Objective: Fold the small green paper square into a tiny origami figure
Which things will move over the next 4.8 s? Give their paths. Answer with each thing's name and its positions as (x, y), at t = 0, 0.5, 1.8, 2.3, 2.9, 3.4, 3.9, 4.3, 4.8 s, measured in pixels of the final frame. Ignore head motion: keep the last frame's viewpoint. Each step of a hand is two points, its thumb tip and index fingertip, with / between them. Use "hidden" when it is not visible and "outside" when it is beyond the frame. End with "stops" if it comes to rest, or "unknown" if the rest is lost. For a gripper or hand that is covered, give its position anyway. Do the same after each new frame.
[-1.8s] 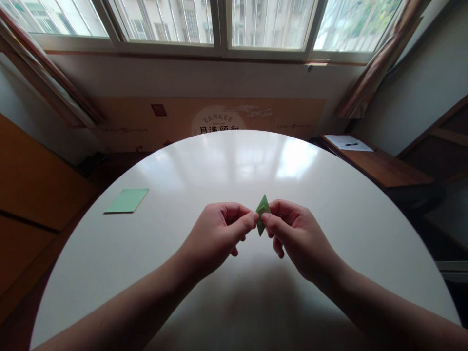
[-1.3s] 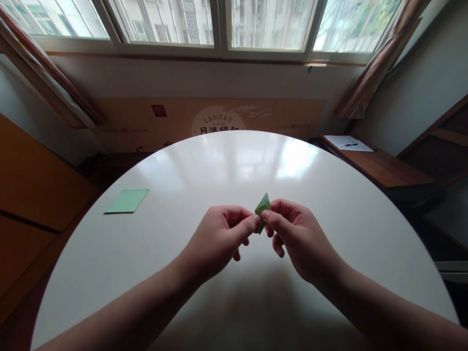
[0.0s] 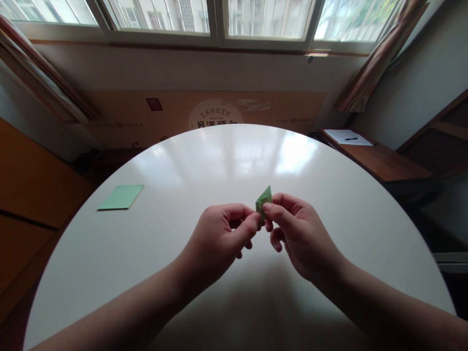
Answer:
small folded green origami paper: (263, 205) (266, 202) (265, 203) (262, 206) (257, 210) (245, 200) (251, 212) (255, 211) (256, 213)
left hand: (259, 218)/(261, 236) (258, 226)/(259, 242) (254, 216)/(251, 234) (259, 226)/(260, 229) (257, 215)/(255, 220) (249, 211)/(248, 217) (258, 212)/(252, 210) (259, 215)/(246, 220) (262, 217)/(252, 223)
right hand: (261, 205)/(262, 217) (263, 202)/(265, 213) (264, 203)/(267, 215) (259, 207)/(265, 220) (256, 211)/(259, 221) (249, 217)/(254, 220) (256, 214)/(261, 219) (257, 208)/(257, 215) (257, 210)/(255, 218)

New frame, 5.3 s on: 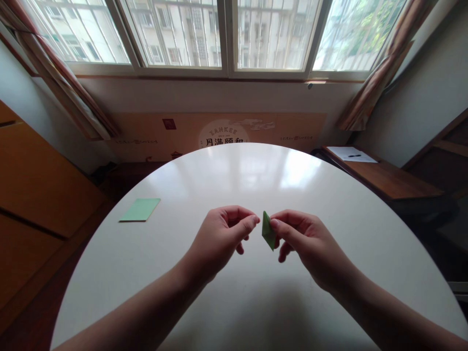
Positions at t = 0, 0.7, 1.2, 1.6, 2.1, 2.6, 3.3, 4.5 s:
small folded green origami paper: (268, 230) (264, 224) (270, 226) (273, 228) (274, 226) (275, 224) (274, 219) (273, 216)
left hand: (263, 219)/(261, 228) (260, 217)/(257, 226) (269, 226)/(268, 241) (274, 246)/(278, 258) (275, 245)/(279, 261) (274, 245)/(275, 261) (270, 232)/(268, 245) (274, 235)/(271, 246)
right hand: (268, 224)/(260, 229) (262, 232)/(267, 220) (272, 225)/(271, 219) (273, 223)/(271, 210) (275, 223)/(274, 208) (275, 221)/(274, 208) (272, 225)/(274, 196) (271, 225)/(274, 195)

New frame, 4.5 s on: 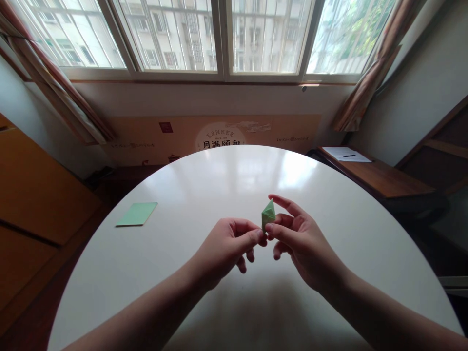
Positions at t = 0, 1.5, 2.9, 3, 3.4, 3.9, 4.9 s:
small folded green origami paper: (268, 216) (269, 219) (262, 226) (262, 228) (263, 222) (260, 225) (263, 229)
left hand: (270, 236)/(267, 246) (258, 226)/(260, 223) (255, 232)/(267, 236) (257, 232)/(267, 234) (255, 222)/(257, 231) (256, 227)/(258, 233) (261, 232)/(263, 238)
right hand: (266, 226)/(270, 197) (262, 230)/(265, 236) (266, 224)/(254, 235) (264, 225)/(254, 236) (264, 222)/(254, 232) (262, 227)/(255, 232) (264, 231)/(264, 237)

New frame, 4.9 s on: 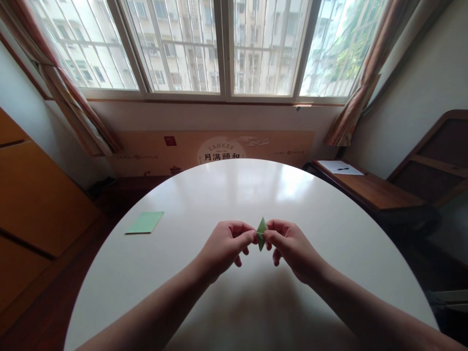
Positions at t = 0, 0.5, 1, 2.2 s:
left hand: (259, 236)/(261, 242) (253, 236)/(253, 244) (257, 241)/(257, 249) (252, 236)/(251, 244)

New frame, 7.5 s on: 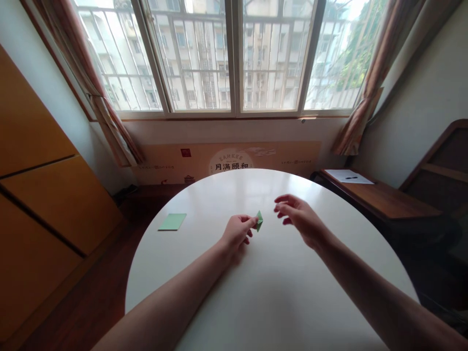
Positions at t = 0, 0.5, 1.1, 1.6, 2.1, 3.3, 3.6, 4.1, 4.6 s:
small folded green origami paper: (259, 221) (262, 223) (262, 229) (264, 231) (266, 231) (262, 226) (262, 224) stops
left hand: (259, 219)/(259, 227) (262, 219)/(261, 228) (260, 227)/(259, 233) (263, 231)/(262, 237) (266, 232)/(263, 239) (261, 224)/(260, 225) (257, 226)/(259, 224) (258, 226)/(264, 225) (261, 226)/(263, 226)
right hand: (281, 201)/(279, 199) (262, 222)/(263, 227) (263, 228)/(264, 233) (267, 234)/(267, 235) (266, 234)/(269, 237) (264, 235)/(264, 235) (263, 232)/(264, 234) (264, 228)/(263, 230) (264, 224)/(264, 228)

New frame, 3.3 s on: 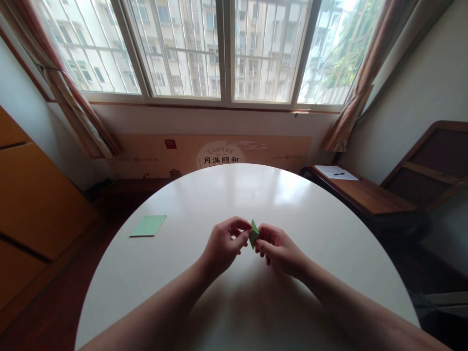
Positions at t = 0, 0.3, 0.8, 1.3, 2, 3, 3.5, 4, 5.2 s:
right hand: (255, 245)/(256, 245) (254, 243)/(256, 244) (256, 238)/(255, 240) (256, 234)/(256, 238) (255, 236)/(250, 237) (259, 229)/(252, 234) (258, 230)/(251, 235) (259, 229)/(251, 233) (257, 235)/(248, 232)

